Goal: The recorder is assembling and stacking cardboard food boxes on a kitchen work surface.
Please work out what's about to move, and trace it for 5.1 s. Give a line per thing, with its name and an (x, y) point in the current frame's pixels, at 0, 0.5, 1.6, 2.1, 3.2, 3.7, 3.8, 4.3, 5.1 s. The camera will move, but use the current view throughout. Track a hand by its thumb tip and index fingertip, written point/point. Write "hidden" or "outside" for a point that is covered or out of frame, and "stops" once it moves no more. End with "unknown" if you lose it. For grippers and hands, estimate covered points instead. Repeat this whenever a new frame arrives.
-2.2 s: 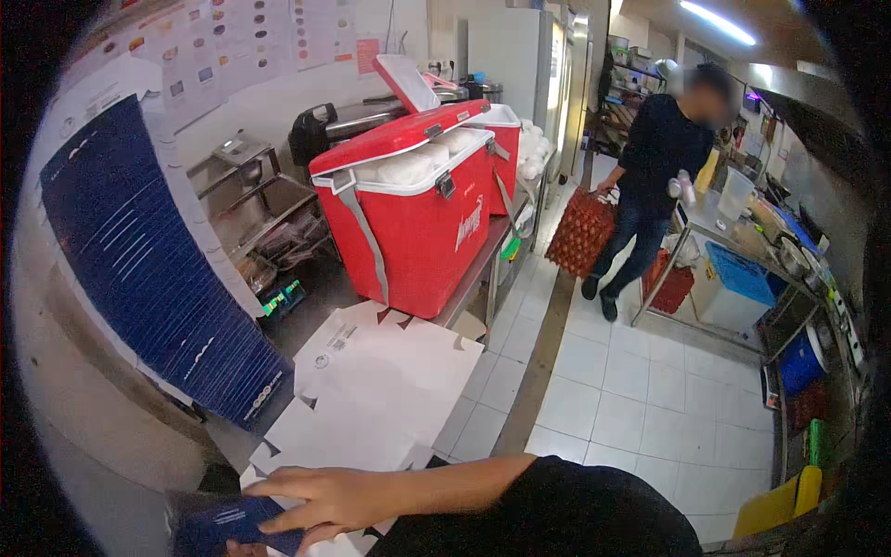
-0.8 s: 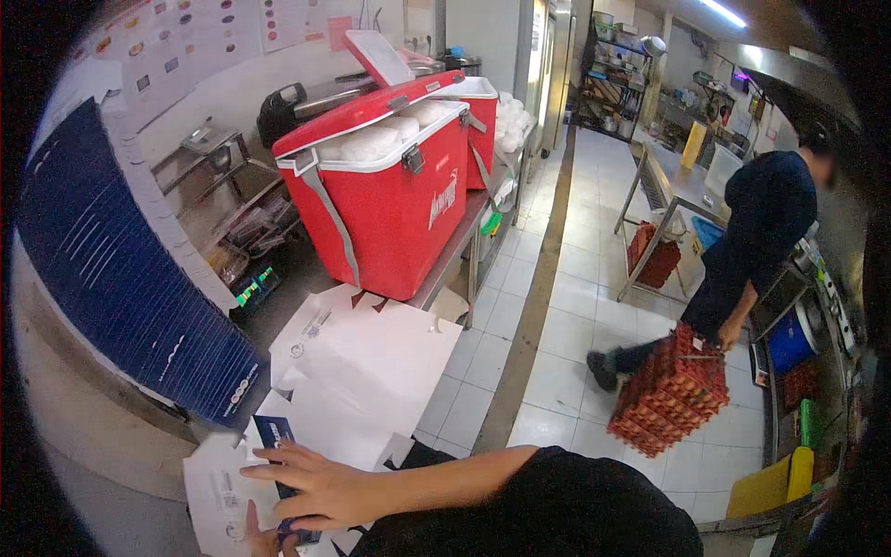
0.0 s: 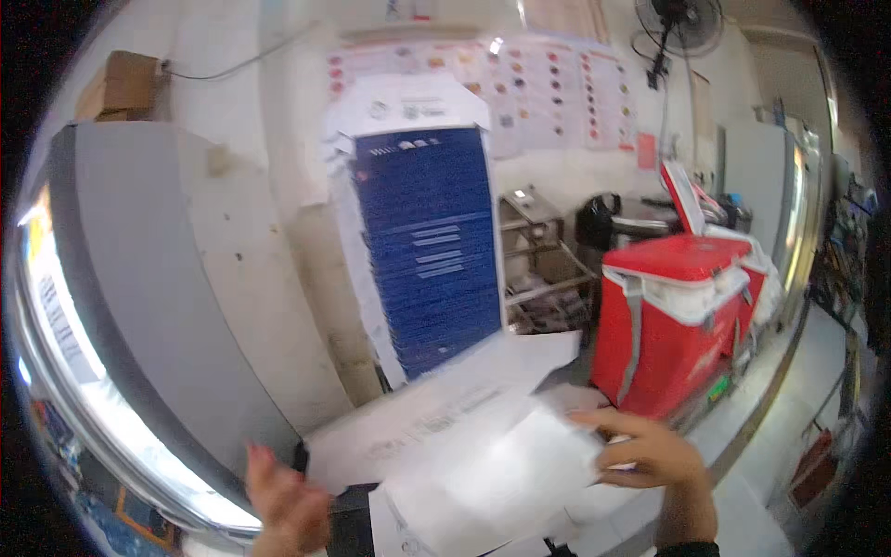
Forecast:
navy and white cardboard food box: (466, 453) (476, 5) (423, 120) (390, 118) (401, 123) (405, 121) (412, 119) (408, 120) (402, 122)
navy and white cardboard food box: (397, 536) (397, 536) (397, 536) (397, 536) (397, 536) (397, 536) (397, 536) (477, 507) (432, 480)
left hand: (330, 491)/(319, 481) (374, 179)/(363, 119) (350, 145)/(350, 153) (340, 129)/(351, 136) (346, 122)/(373, 140) (344, 136)/(350, 141) (355, 141)/(349, 141) (481, 490)/(474, 439) (419, 470)/(392, 449)
right hand: (594, 481)/(602, 469) (478, 67)/(487, 66) (497, 94)/(458, 112) (483, 91)/(441, 106) (477, 106)/(445, 104) (471, 125)/(464, 112) (485, 142)/(491, 117) (556, 477)/(559, 458) (521, 471)/(502, 463)

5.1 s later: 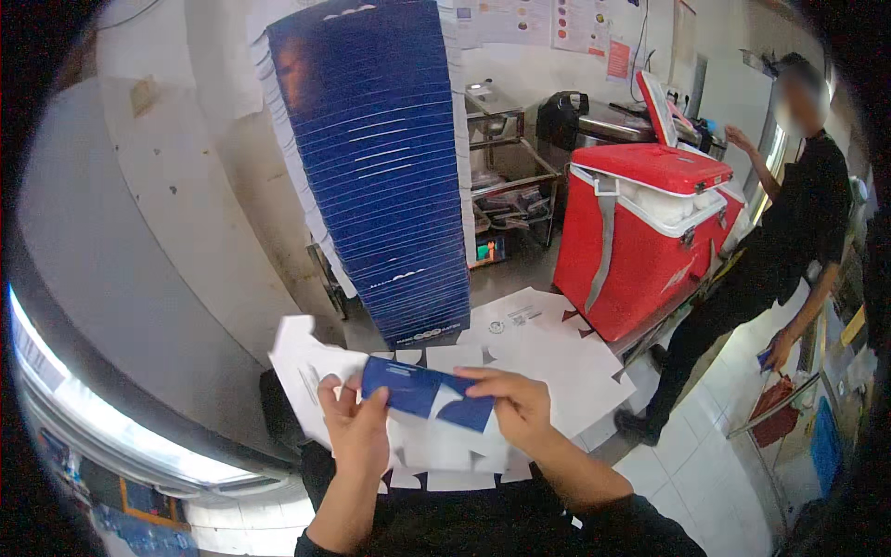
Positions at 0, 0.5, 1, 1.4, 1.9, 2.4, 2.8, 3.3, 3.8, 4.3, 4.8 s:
navy and white cardboard food box: (397, 404) (336, 416) (337, 420) (321, 424) (333, 423) (421, 448) (384, 449) (402, 438) (390, 404) (365, 414) (344, 425)
left hand: (381, 395)/(350, 373) (411, 436)/(402, 413) (434, 435)/(441, 429) (416, 419)/(429, 413) (418, 417)/(435, 411) (438, 452)/(438, 430) (428, 450)/(420, 420) (432, 457)/(421, 423) (431, 465)/(437, 439) (388, 441)/(367, 409) (395, 442)/(383, 412)
right hand: (491, 389)/(471, 382) (473, 441)/(461, 430) (466, 435)/(450, 438) (450, 440)/(445, 439) (455, 444)/(448, 444) (486, 395)/(484, 367) (443, 408)/(450, 360) (445, 401)/(461, 357) (474, 372)/(483, 327) (480, 421)/(463, 383) (463, 435)/(437, 393)

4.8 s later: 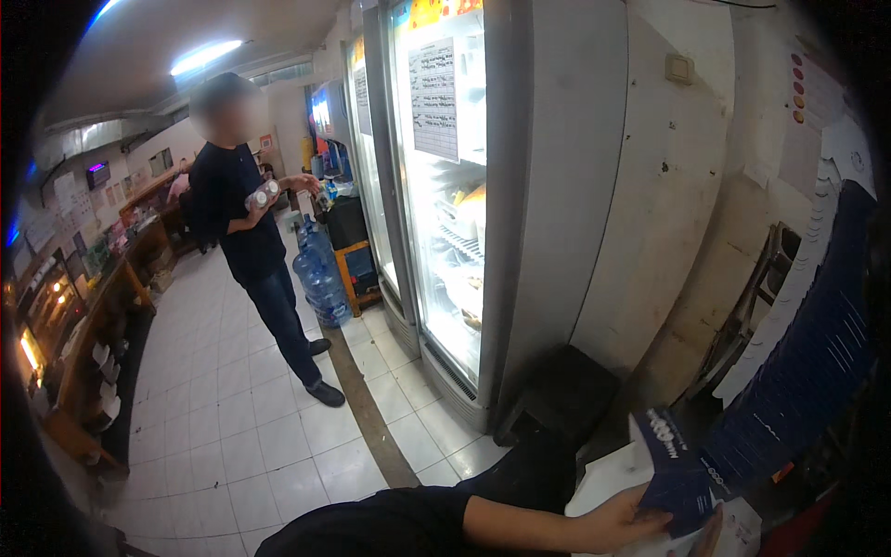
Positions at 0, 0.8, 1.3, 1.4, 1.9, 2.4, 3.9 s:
navy and white cardboard food box: (675, 480) (657, 474) (664, 501) (664, 504) (664, 509) (710, 519) hidden
left hand: (664, 521)/(684, 497) outside/(674, 546) (615, 543)/(641, 520) (621, 542)/(653, 510) (616, 553)/(653, 524) (621, 503)/(629, 505) (837, 172)/(842, 178)
right hand: (653, 556)/(689, 519) outside/(678, 543) (669, 553)/(689, 539) (678, 556)/(693, 550) (649, 556)/(665, 542) outside unknown

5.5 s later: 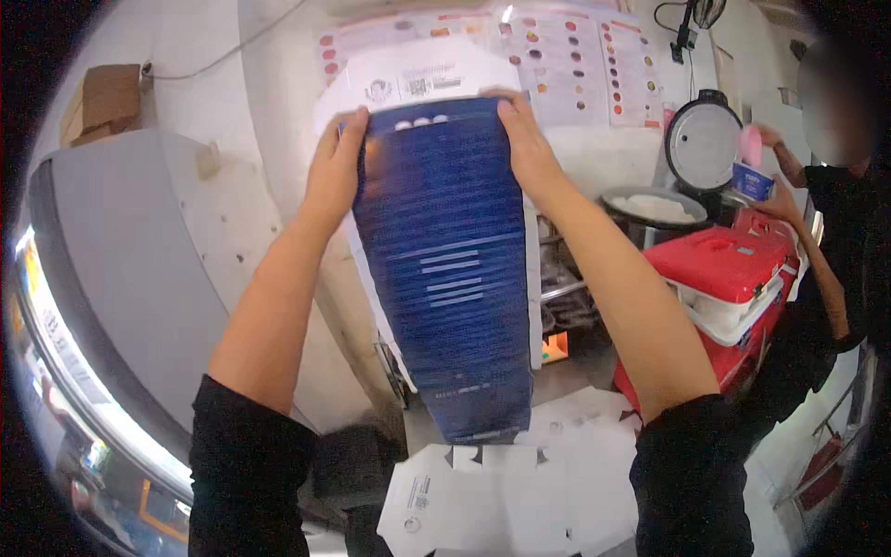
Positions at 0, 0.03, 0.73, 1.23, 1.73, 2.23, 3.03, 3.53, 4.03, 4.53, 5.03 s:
navy and white cardboard food box: (480, 504) (480, 504) (482, 514) (466, 492) (401, 514) (401, 535) (466, 509) (459, 499) (401, 497) (390, 540) (393, 524)
left hand: (359, 114)/(368, 117) (356, 114)/(361, 114) (503, 482)/(502, 448) (464, 483)/(466, 478) (413, 528)/(405, 499) outside/(446, 536) outside/(452, 545) (429, 556)/(433, 541) (346, 531)/(355, 509) (388, 552)/(362, 521) (415, 551)/(405, 527)
right hand: (505, 114)/(493, 100) (507, 116)/(501, 98) (549, 494)/(570, 462) (551, 484)/(547, 469) (499, 546)/(483, 538) outside (471, 555)/(467, 542) (496, 519)/(510, 470) outside outside/(435, 551) outside/(456, 545)

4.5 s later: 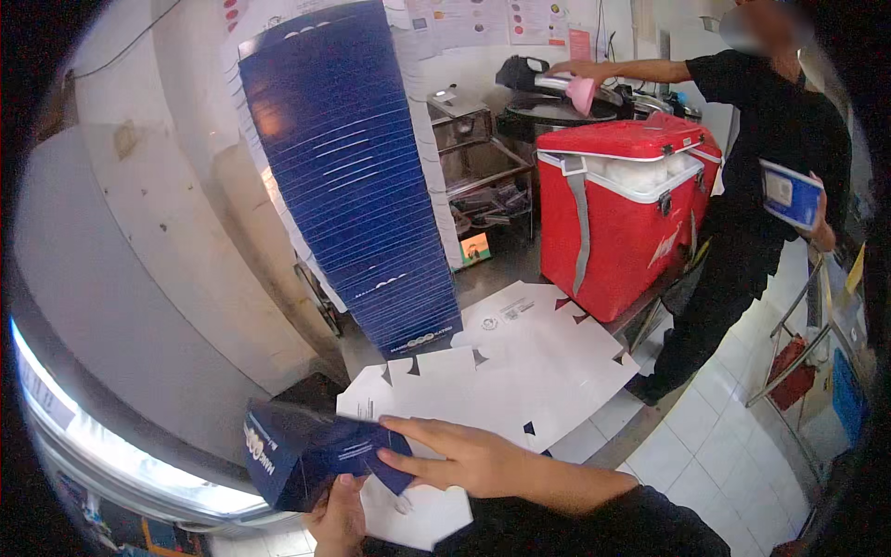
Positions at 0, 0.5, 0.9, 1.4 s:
navy and white cardboard food box: (341, 460) (343, 442) (345, 412) (364, 432)
left hand: (345, 477)/(311, 446) (376, 474)/(360, 449) (415, 468)/(413, 448) (416, 471)/(397, 434)
right hand: (418, 485)/(384, 456) (423, 476)/(410, 451) (447, 450)/(435, 408) (417, 441)/(414, 432)

